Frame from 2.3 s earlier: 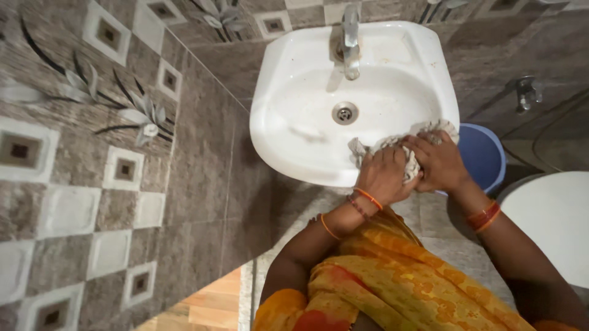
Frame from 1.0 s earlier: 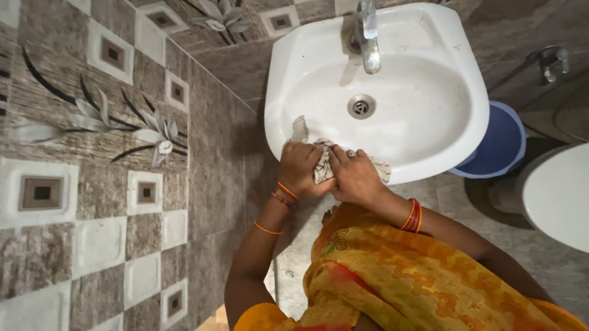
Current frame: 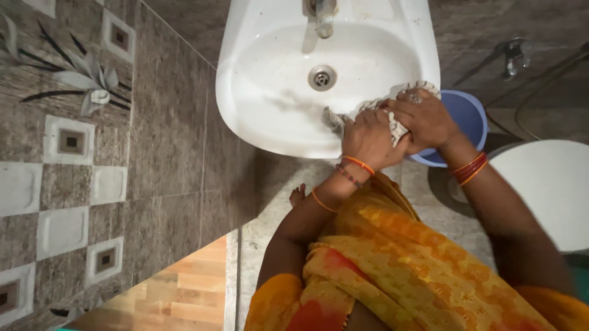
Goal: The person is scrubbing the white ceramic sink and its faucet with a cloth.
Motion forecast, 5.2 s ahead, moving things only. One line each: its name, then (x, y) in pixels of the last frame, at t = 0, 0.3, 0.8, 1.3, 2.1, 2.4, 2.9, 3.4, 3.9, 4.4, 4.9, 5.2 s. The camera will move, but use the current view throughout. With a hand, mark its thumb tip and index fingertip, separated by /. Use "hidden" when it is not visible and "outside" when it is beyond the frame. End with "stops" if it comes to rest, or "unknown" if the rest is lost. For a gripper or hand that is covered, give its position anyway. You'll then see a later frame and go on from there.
white patterned cloth: (388, 116) (382, 114) (311, 124) (269, 117) (325, 130) (382, 122) (386, 112) (314, 129) (263, 108) (279, 124) (356, 132) (391, 114)
left hand: (407, 136)/(383, 118) (395, 138)/(375, 118) (308, 148)/(300, 126) (265, 139)/(260, 115) (339, 144)/(314, 122) (398, 141)/(370, 119) (398, 134)/(378, 116) (313, 152)/(302, 131) (260, 129)/(255, 107) (289, 145)/(273, 115) (373, 144)/(347, 126) (414, 137)/(386, 112)
right hand: (398, 138)/(386, 110) (390, 144)/(380, 108) (310, 152)/(312, 113) (267, 153)/(279, 121) (343, 156)/(331, 124) (395, 146)/(381, 115) (390, 137)/(387, 109) (315, 159)/(315, 124) (260, 148)/(277, 123) (292, 153)/(288, 118) (369, 154)/(361, 127) (406, 137)/(397, 112)

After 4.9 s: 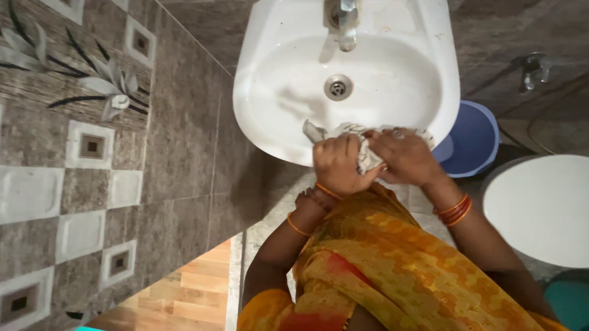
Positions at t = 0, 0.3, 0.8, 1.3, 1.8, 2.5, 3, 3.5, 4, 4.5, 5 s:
white patterned cloth: (365, 146) (401, 130) (384, 138) (298, 138) (286, 130) (356, 143) (405, 125) (376, 139) (293, 133) (288, 130) (337, 147)
left hand: (382, 160)/(357, 140) (422, 155)/(396, 128) (390, 163)/(374, 134) (292, 163)/(288, 136) (282, 156)/(278, 123) (368, 159)/(348, 143) (426, 145)/(400, 130) (380, 159)/(367, 140) (285, 157)/(282, 130) (288, 152)/(278, 124) (351, 166)/(329, 142)
right hand: (376, 167)/(370, 141) (414, 153)/(406, 128) (386, 162)/(383, 130) (303, 174)/(309, 136) (289, 161)/(296, 132) (369, 170)/(360, 139) (414, 150)/(409, 121) (373, 164)/(374, 130) (291, 170)/(303, 140) (293, 164)/(296, 135) (350, 175)/(342, 146)

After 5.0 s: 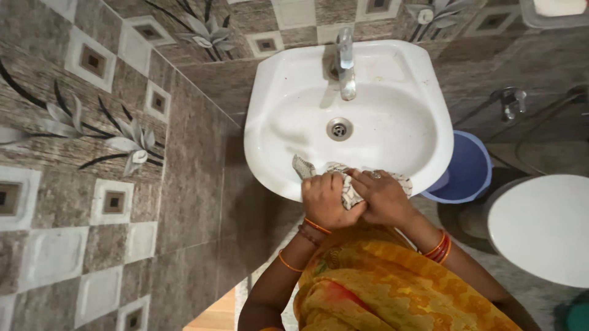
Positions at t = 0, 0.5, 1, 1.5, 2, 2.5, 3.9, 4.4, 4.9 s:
white patterned cloth: (348, 182) (404, 168) (385, 175) (297, 171) (295, 169) (345, 181) (341, 181) (296, 168) (307, 178)
left hand: (364, 200)/(341, 179) (420, 186)/(397, 170) (391, 195)/(377, 173) (291, 194)/(288, 168) (300, 193)/(289, 164) (361, 196)/(340, 176) (338, 199)/(328, 186) (293, 190)/(288, 162) (315, 196)/(301, 172)
right hand: (363, 208)/(352, 181) (407, 194)/(401, 160) (386, 199)/(384, 165) (293, 202)/(304, 174) (300, 201)/(303, 169) (359, 208)/(350, 179) (338, 207)/(340, 174) (299, 200)/(303, 171) (316, 204)/(311, 173)

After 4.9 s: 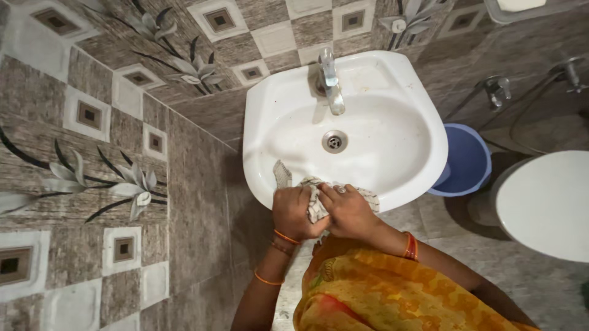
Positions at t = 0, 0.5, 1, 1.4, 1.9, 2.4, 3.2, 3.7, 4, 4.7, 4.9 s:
white patterned cloth: (318, 196) (392, 182) (411, 153) (400, 171) (328, 191) (300, 187) (397, 180) (413, 172) (398, 183) (304, 191) (296, 189)
left hand: (329, 213)/(311, 191) (413, 200)/(380, 183) (438, 176)/(411, 160) (416, 196)/(392, 176) (332, 217)/(319, 189) (304, 212)/(292, 185) (418, 193)/(378, 166) (435, 190)/(407, 165) (409, 202)/(388, 182) (301, 217)/(297, 189) (298, 213)/(293, 184)
right hand: (330, 220)/(321, 190) (409, 206)/(394, 177) (434, 176)/(412, 147) (410, 196)/(397, 164) (338, 220)/(332, 187) (309, 215)/(306, 186) (409, 202)/(400, 172) (425, 190)/(410, 164) (403, 201)/(393, 172) (307, 226)/(309, 188) (303, 220)/(302, 181)

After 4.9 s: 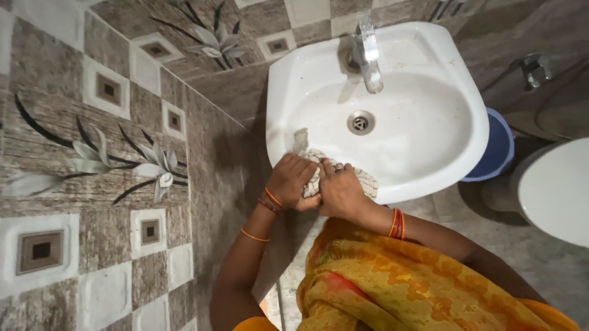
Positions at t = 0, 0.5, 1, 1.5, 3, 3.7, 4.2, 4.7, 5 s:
white patterned cloth: (318, 171) (325, 176) (383, 181) (425, 172) (335, 177) (446, 158) (438, 162) (353, 181) (321, 174)
left hand: (320, 196)/(316, 166) (336, 194)/(320, 169) (403, 193)/(378, 173) (432, 167)/(408, 166) (338, 169)/(329, 169) (460, 175)/(433, 151) (450, 184)/(430, 163) (353, 200)/(344, 177) (321, 186)/(316, 167)
right hand: (323, 203)/(323, 164) (332, 202)/(328, 169) (396, 195)/(384, 168) (428, 198)/(418, 164) (333, 209)/(340, 182) (461, 183)/(437, 147) (441, 183)/(431, 153) (360, 207)/(358, 180) (314, 210)/(326, 176)

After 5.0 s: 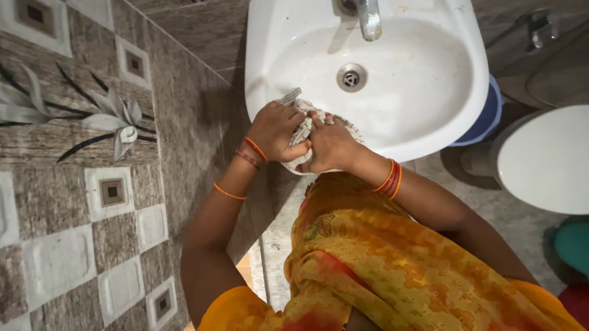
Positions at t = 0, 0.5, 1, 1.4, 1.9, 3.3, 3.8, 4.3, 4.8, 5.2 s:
white patterned cloth: (307, 131) (321, 133) (386, 140) (449, 113) (415, 132) (368, 148) (443, 113) (408, 124) (316, 128) (313, 128)
left hand: (307, 145)/(302, 123) (323, 144)/(314, 133) (397, 147)/(378, 141) (466, 127)/(441, 121) (418, 154)/(405, 130) (381, 162)/(359, 140) (461, 128)/(436, 121) (410, 145)/(395, 131) (313, 132)/(307, 122) (314, 129)/(305, 124)
right hand: (299, 171)/(314, 135) (332, 167)/(328, 129) (397, 166)/(390, 135) (455, 138)/(441, 109) (407, 158)/(413, 121) (385, 175)/(376, 139) (451, 142)/(436, 106) (406, 160)/(409, 140) (307, 172)/(310, 137) (308, 170)/(320, 126)

